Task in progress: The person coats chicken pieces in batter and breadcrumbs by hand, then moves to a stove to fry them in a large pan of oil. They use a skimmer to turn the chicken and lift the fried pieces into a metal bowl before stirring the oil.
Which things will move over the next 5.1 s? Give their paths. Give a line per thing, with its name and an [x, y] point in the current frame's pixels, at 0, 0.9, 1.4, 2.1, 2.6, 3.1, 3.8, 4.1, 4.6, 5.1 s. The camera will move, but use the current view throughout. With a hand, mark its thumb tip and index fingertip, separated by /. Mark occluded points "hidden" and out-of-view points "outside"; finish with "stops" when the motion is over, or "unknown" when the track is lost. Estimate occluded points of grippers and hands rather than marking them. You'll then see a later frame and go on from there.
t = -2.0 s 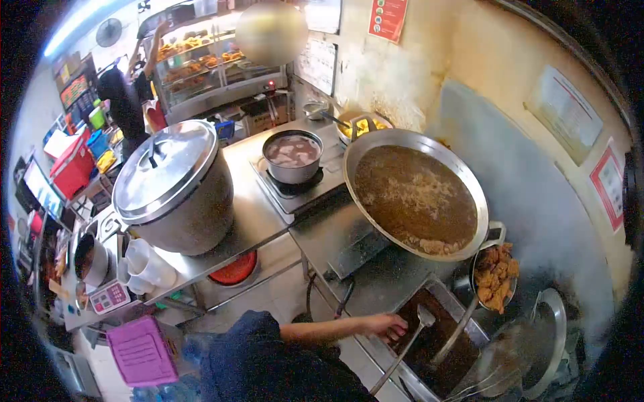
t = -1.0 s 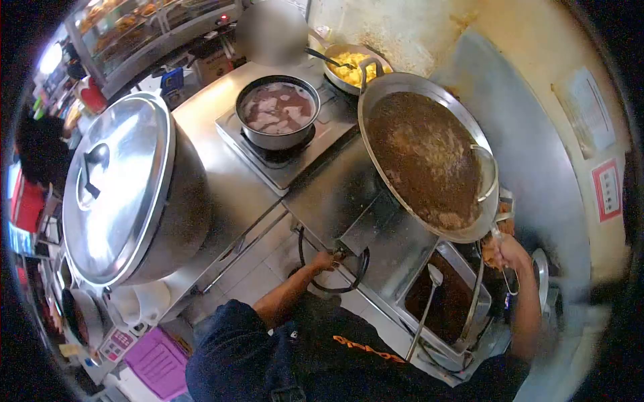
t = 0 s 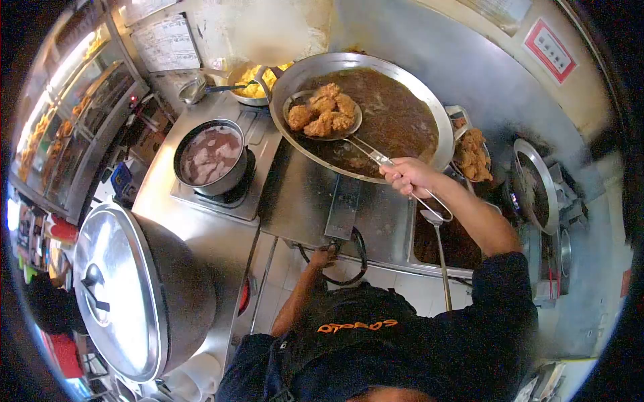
wire mesh skimmer with long metal handle: [330, 123] [433, 134] [451, 148] [484, 137] [518, 122] [484, 141] [457, 80] [410, 99] [359, 123] [364, 125]
scoop of fried chicken pieces: [322, 113] [429, 125] [447, 139] [482, 130] [519, 119] hidden hidden hidden hidden hidden
left hand: [334, 249]/[335, 249] [346, 265]/[346, 269] [397, 274]/[390, 279] [478, 230]/[476, 239] [485, 217]/[486, 223] [485, 207]/[487, 213] [398, 272]/[399, 263] [353, 269]/[352, 271] [327, 261]/[327, 263] [331, 259]/[331, 262]
right hand: [386, 167]/[387, 171] [473, 205]/[468, 210] [480, 204]/[477, 208] [519, 192]/[514, 193] [514, 188]/[515, 187] [487, 211]/[493, 200] [494, 145]/[492, 144] [450, 146]/[454, 145] [409, 170]/[416, 174] [441, 190]/[440, 196]

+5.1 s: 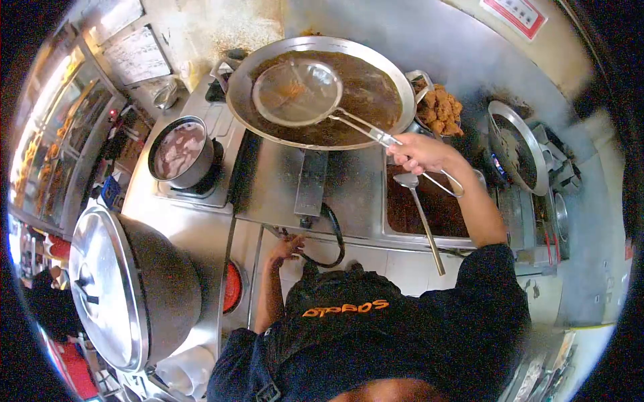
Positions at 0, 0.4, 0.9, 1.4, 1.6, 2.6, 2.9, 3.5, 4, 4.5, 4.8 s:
wire mesh skimmer with long metal handle: [301, 94] [383, 50] [338, 88] [330, 112] [344, 114] [357, 92] [316, 104] [313, 105] [401, 57] [341, 71] [311, 80]
left hand: [301, 236]/[303, 240] [303, 240]/[304, 243] [298, 244]/[301, 248] [298, 237]/[302, 236] [299, 229]/[305, 227] [306, 225]/[309, 228] stops
right hand: [392, 147]/[393, 154] [433, 109]/[434, 102] [385, 129]/[390, 133] [371, 153]/[376, 159] [386, 162]/[388, 168] [389, 132]/[394, 135] [359, 141]/[365, 143] [398, 166]/[400, 174] [431, 132]/[432, 130] [373, 114]/[378, 117] [352, 126]/[358, 127]

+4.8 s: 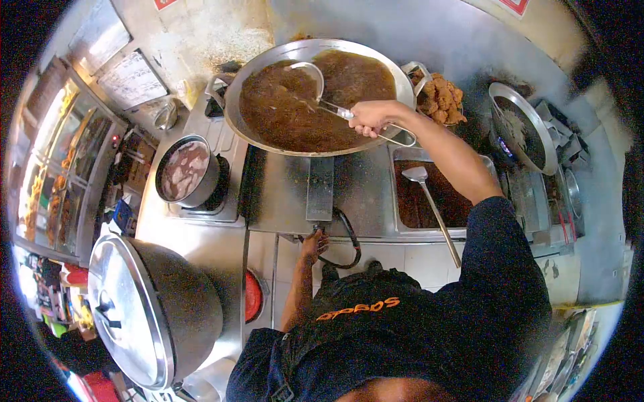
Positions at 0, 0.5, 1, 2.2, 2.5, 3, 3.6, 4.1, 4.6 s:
wire mesh skimmer with long metal handle: [305, 86] [315, 113] [427, 88] [526, 126] [462, 31] [360, 51] [294, 99] [296, 120] [387, 63]
right hand: [352, 128]/[358, 128] [406, 165]/[411, 167] [482, 194]/[477, 198] [494, 236]/[496, 227] [488, 154]/[482, 148] [417, 97]/[419, 101] [341, 133]/[347, 135] [394, 161]/[396, 166] [430, 127]/[433, 133]

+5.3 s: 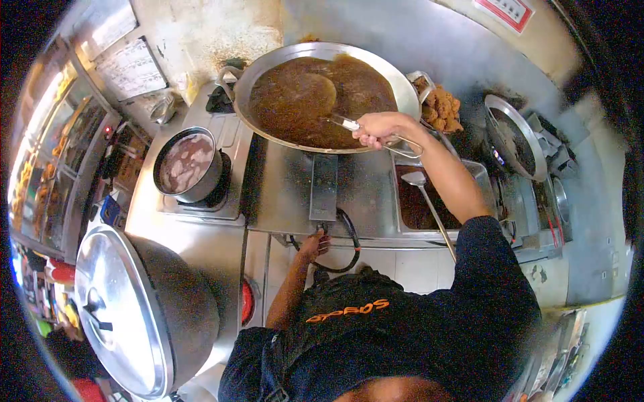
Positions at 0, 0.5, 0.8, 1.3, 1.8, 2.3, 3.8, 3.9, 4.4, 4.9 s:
wire mesh skimmer with long metal handle: [314, 98] [317, 108] [382, 74] [362, 85] [309, 103] [323, 109] [460, 196] [455, 198] stops
left hand: [321, 230]/[327, 236] [320, 229]/[327, 236] [321, 230]/[327, 237] [321, 229]/[327, 238] [323, 231]/[328, 237] [320, 229]/[328, 236] [323, 231]/[325, 235] [322, 231]/[325, 235] [322, 229]/[324, 230] [314, 223]/[315, 227]
right hand: [356, 135]/[364, 136] [410, 165]/[413, 169] [439, 149]/[442, 154] [398, 135]/[404, 138] [356, 144]/[367, 146] [411, 173]/[415, 177] [471, 260]/[466, 257] [470, 258]/[463, 255] [479, 286]/[473, 282] [448, 358]/[445, 355]

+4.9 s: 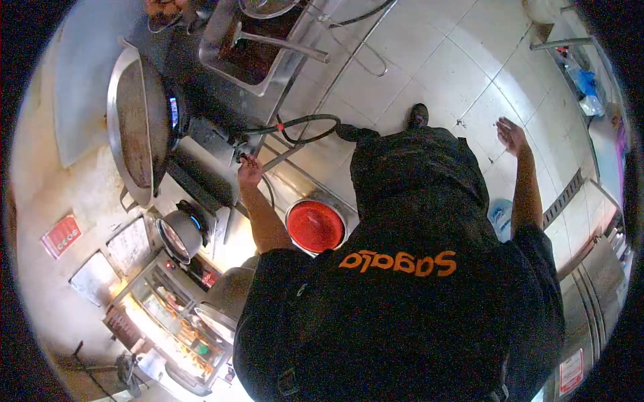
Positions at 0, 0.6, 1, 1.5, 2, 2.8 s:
left hand: [241, 158]/[244, 160] [237, 161]/[246, 156] [238, 159]/[241, 158] [298, 146]/[303, 148] [424, 84]/[425, 86] unknown
right hand: [503, 121]/[498, 118] [515, 150]/[512, 149] [526, 147]/[523, 146] [520, 157]/[517, 155] [553, 138]/[550, 138] [619, 157]/[614, 157]

